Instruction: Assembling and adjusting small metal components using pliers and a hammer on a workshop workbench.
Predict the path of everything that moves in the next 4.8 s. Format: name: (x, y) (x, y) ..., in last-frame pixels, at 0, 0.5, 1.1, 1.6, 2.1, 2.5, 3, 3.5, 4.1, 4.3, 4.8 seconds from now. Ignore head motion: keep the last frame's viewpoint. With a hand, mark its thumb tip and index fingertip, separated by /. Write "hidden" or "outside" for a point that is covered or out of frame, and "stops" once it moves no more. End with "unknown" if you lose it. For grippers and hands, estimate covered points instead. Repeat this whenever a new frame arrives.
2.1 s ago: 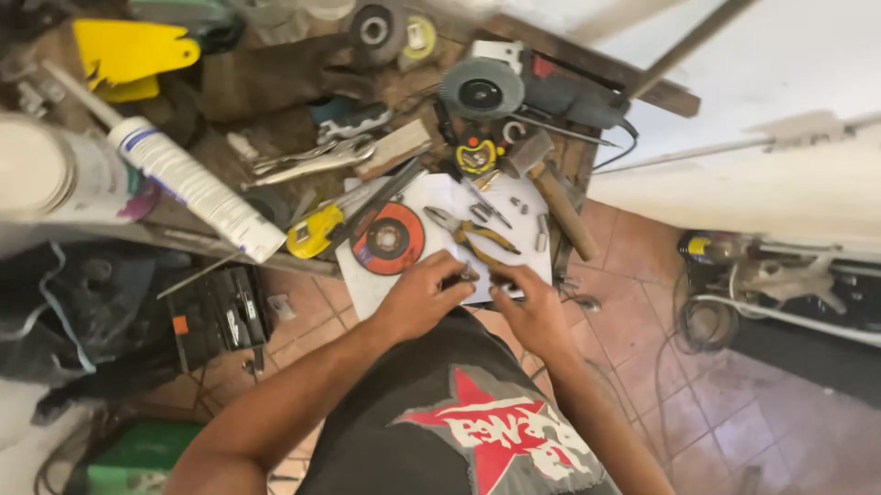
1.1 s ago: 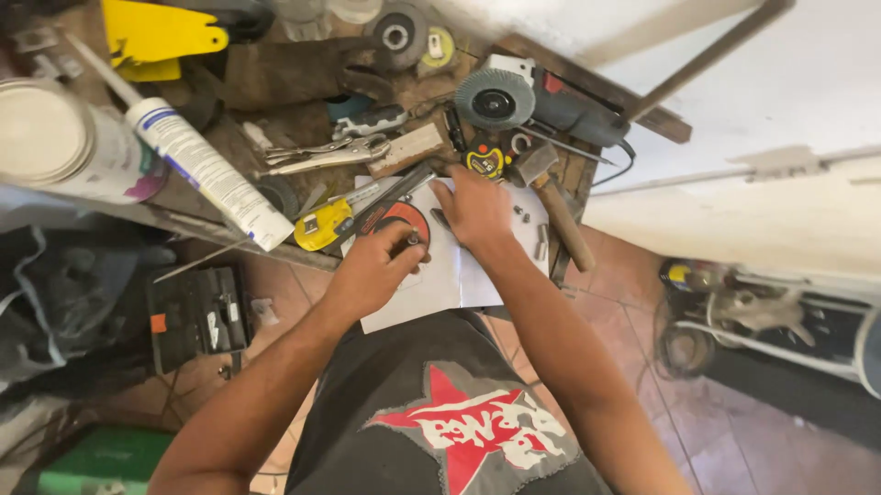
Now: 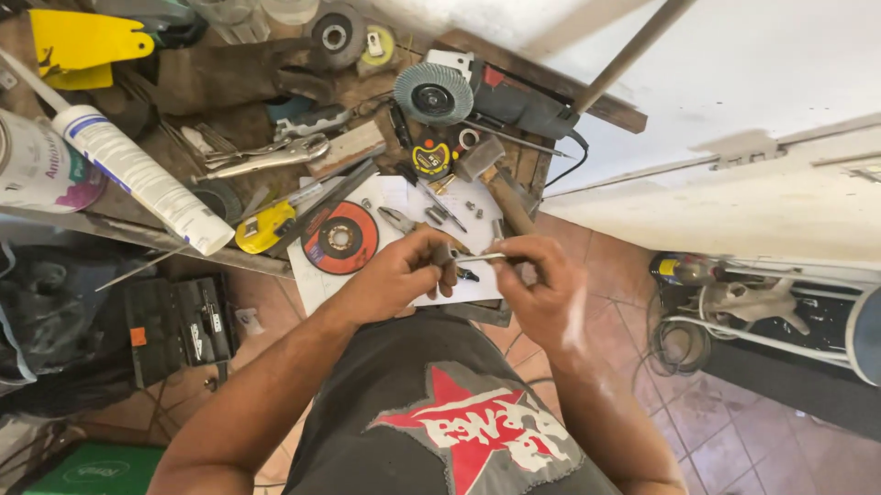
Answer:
wooden-handled club hammer: (504, 193) (504, 193) (504, 193) (504, 185) (518, 265) (543, 279) (624, 334) (514, 265) (510, 268) (650, 287) (602, 293)
steel hinge barrel: (443, 257) (466, 267) (467, 264) (457, 257) (454, 238) (453, 247) (466, 241) (462, 229) (458, 216) (456, 212) (442, 228)
steel hinge pin: (478, 257) (484, 268) (477, 265) (469, 255) (465, 251) (463, 248) (476, 242) (471, 229) (465, 215) (463, 210) (447, 232)
left hand: (439, 273)/(459, 249) (486, 274)/(464, 265) (487, 271)/(473, 262) (481, 242)/(462, 259) (466, 237)/(455, 238) (474, 233)/(453, 240) (487, 232)/(473, 238) (470, 262)/(481, 240) (477, 239)/(491, 238) (476, 233)/(474, 230) (463, 190)/(455, 218)
right hand: (497, 262)/(503, 248) (491, 272)/(496, 268) (481, 268)/(485, 266) (501, 213)/(519, 195) (521, 295)/(519, 314) (538, 312)/(535, 329) (560, 336)/(547, 349) (528, 305)/(534, 288) (510, 319)/(516, 305) (535, 298)/(547, 314) (568, 279)/(557, 296)

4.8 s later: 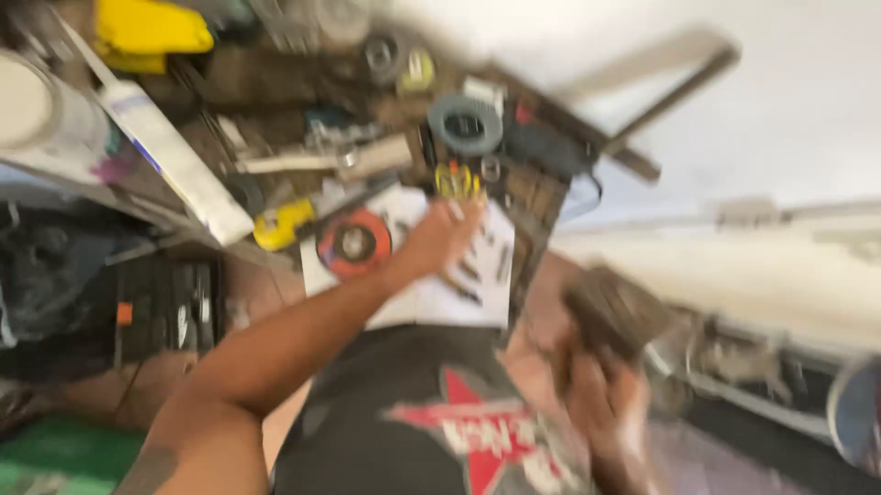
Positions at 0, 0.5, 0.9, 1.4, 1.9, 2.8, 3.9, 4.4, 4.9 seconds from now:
wooden-handled club hammer: (608, 330) (486, 229) (499, 246) (499, 246) (499, 246) (499, 246) (499, 246) (597, 262) (573, 319)
steel hinge barrel: (458, 248) (440, 266) (460, 275) (497, 299) (524, 316) (522, 316) (533, 314) stops
steel hinge pin: (463, 252) (442, 279) (464, 286) (534, 310) (520, 315) (517, 320) (526, 311) stops
left hand: (483, 214)/(473, 240) (462, 203)/(459, 230) (473, 221)/(467, 234) (553, 320)/(542, 321) (530, 327)/(535, 309) (539, 327)/(536, 309) (546, 315)/(533, 317) (548, 310)/(533, 308) (550, 307)/(534, 307)
right hand: (577, 313)/(564, 327) (483, 255)/(498, 230) (467, 298)/(475, 280) (523, 334)/(528, 326) (528, 319)/(531, 310) (532, 321)/(531, 319) (541, 273)/(535, 236) (597, 286)/(582, 255) (602, 336)/(582, 296)

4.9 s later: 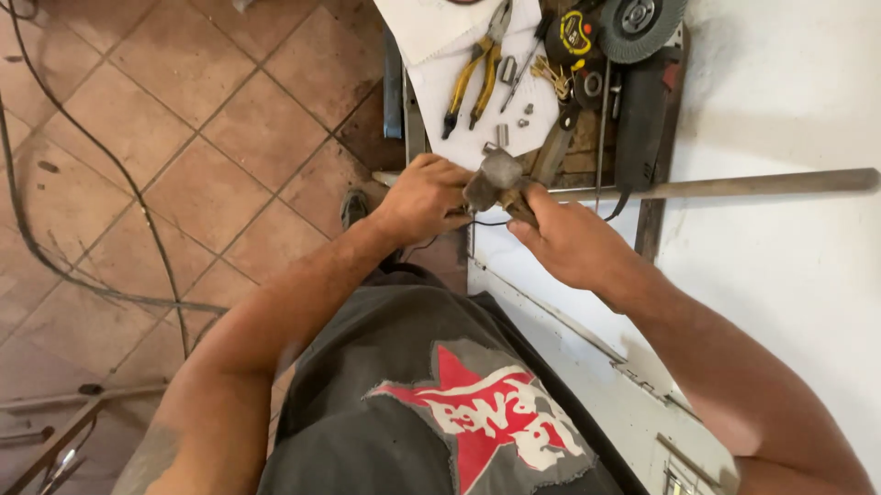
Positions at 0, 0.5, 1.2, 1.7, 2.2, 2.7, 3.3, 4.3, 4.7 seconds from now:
wooden-handled club hammer: (509, 195) (540, 182) (501, 202) (506, 210) (542, 121) (543, 150) stops
steel hinge barrel: (463, 203) (460, 208) hidden hidden (455, 175) (409, 212) (192, 160) hidden hidden
steel hinge pin: (467, 195) (461, 201) hidden hidden (457, 168) (416, 218) (208, 154) hidden hidden
left hand: (474, 217)/(468, 198) (467, 219)/(475, 204) (472, 214)/(466, 199) (467, 207)/(463, 196) (462, 181)/(474, 161) (416, 230)/(415, 196) (194, 171)/(193, 140) (274, 95)/(271, 93) (272, 103)/(266, 103)
right hand: (513, 227)/(530, 203) (540, 217)/(551, 194) (509, 230)/(523, 210) (516, 237)/(528, 214) (535, 152)/(556, 115) (423, 226)/(427, 199) (223, 154)/(226, 143) (289, 107)/(284, 106) (265, 100)/(268, 101)

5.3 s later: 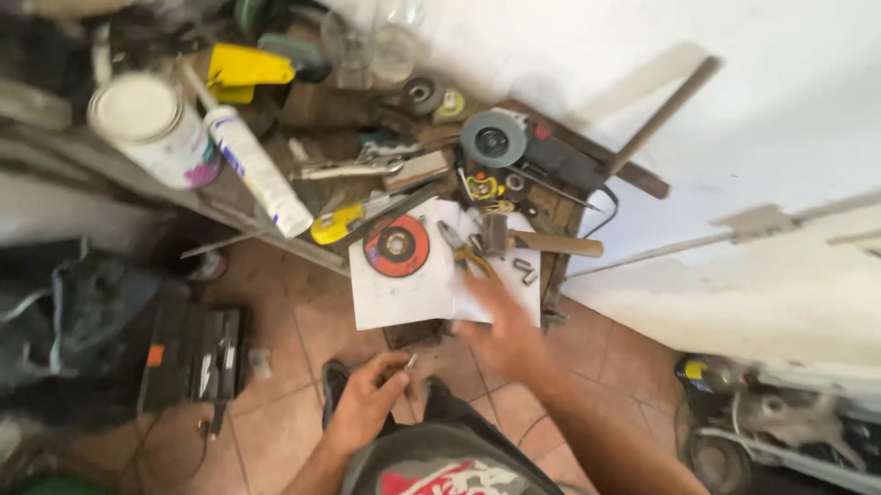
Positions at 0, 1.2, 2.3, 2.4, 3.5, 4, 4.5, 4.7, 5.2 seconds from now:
steel hinge barrel: (407, 368) hidden (492, 348) (485, 460) outside hidden hidden hidden outside
steel hinge sleeve: hidden hidden (501, 371) (487, 463) outside hidden hidden hidden hidden
left hand: (404, 370)/(412, 363) (500, 223)/(522, 191) (496, 373)/(525, 353) (483, 478)/(517, 481) outside unknown
right hand: (457, 319)/(455, 275) (509, 261)/(506, 250) (486, 401)/(492, 386) (478, 481)/(484, 459) outside unknown

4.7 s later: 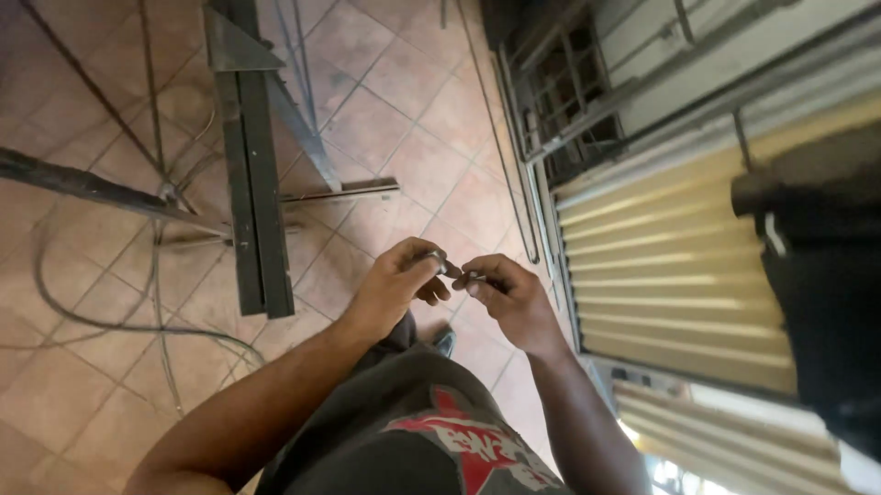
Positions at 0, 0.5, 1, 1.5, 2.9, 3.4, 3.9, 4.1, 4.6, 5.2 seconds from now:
steel hinge barrel: (440, 263) (410, 38) outside outside outside outside outside outside outside outside
steel hinge pin: (414, 242) (416, 38) hidden hidden outside outside outside outside outside outside
steel hinge sleeve: (467, 279) (431, 8) outside outside outside outside outside outside outside outside
left hand: (435, 265)/(439, 256) (412, 37)/(417, 32) outside outside outside outside outside outside outside outside
right hand: (466, 289)/(461, 270) outside outside outside outside outside outside outside outside outside

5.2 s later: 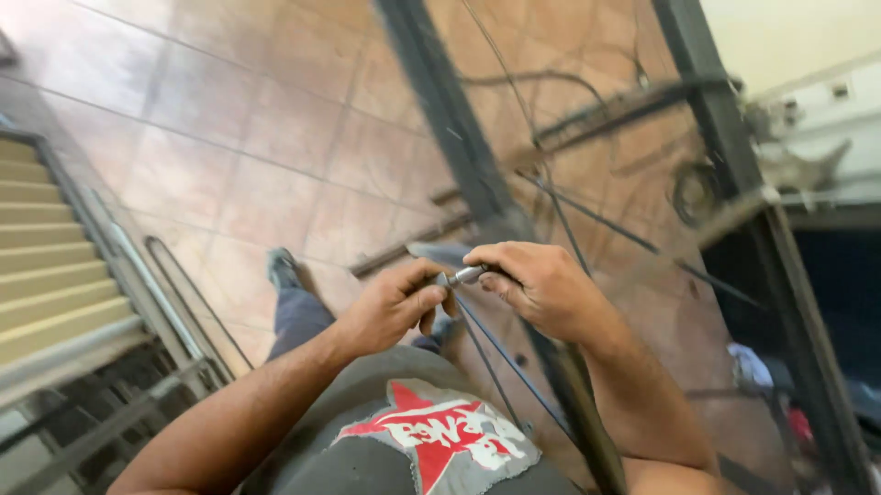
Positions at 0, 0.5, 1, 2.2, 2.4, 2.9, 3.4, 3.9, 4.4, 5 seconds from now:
steel hinge barrel: (445, 281) (254, 32) outside outside outside outside outside outside outside hidden
steel hinge pin: (454, 279) (265, 31) hidden outside outside outside outside outside outside hidden
steel hinge sleeve: (471, 274) outside outside hidden hidden hidden hidden hidden hidden hidden
left hand: (445, 287)/(459, 281) (260, 40)/(277, 24) outside outside outside outside outside outside outside outside
right hand: (480, 276)/(468, 258) outside outside outside outside outside outside outside outside outside

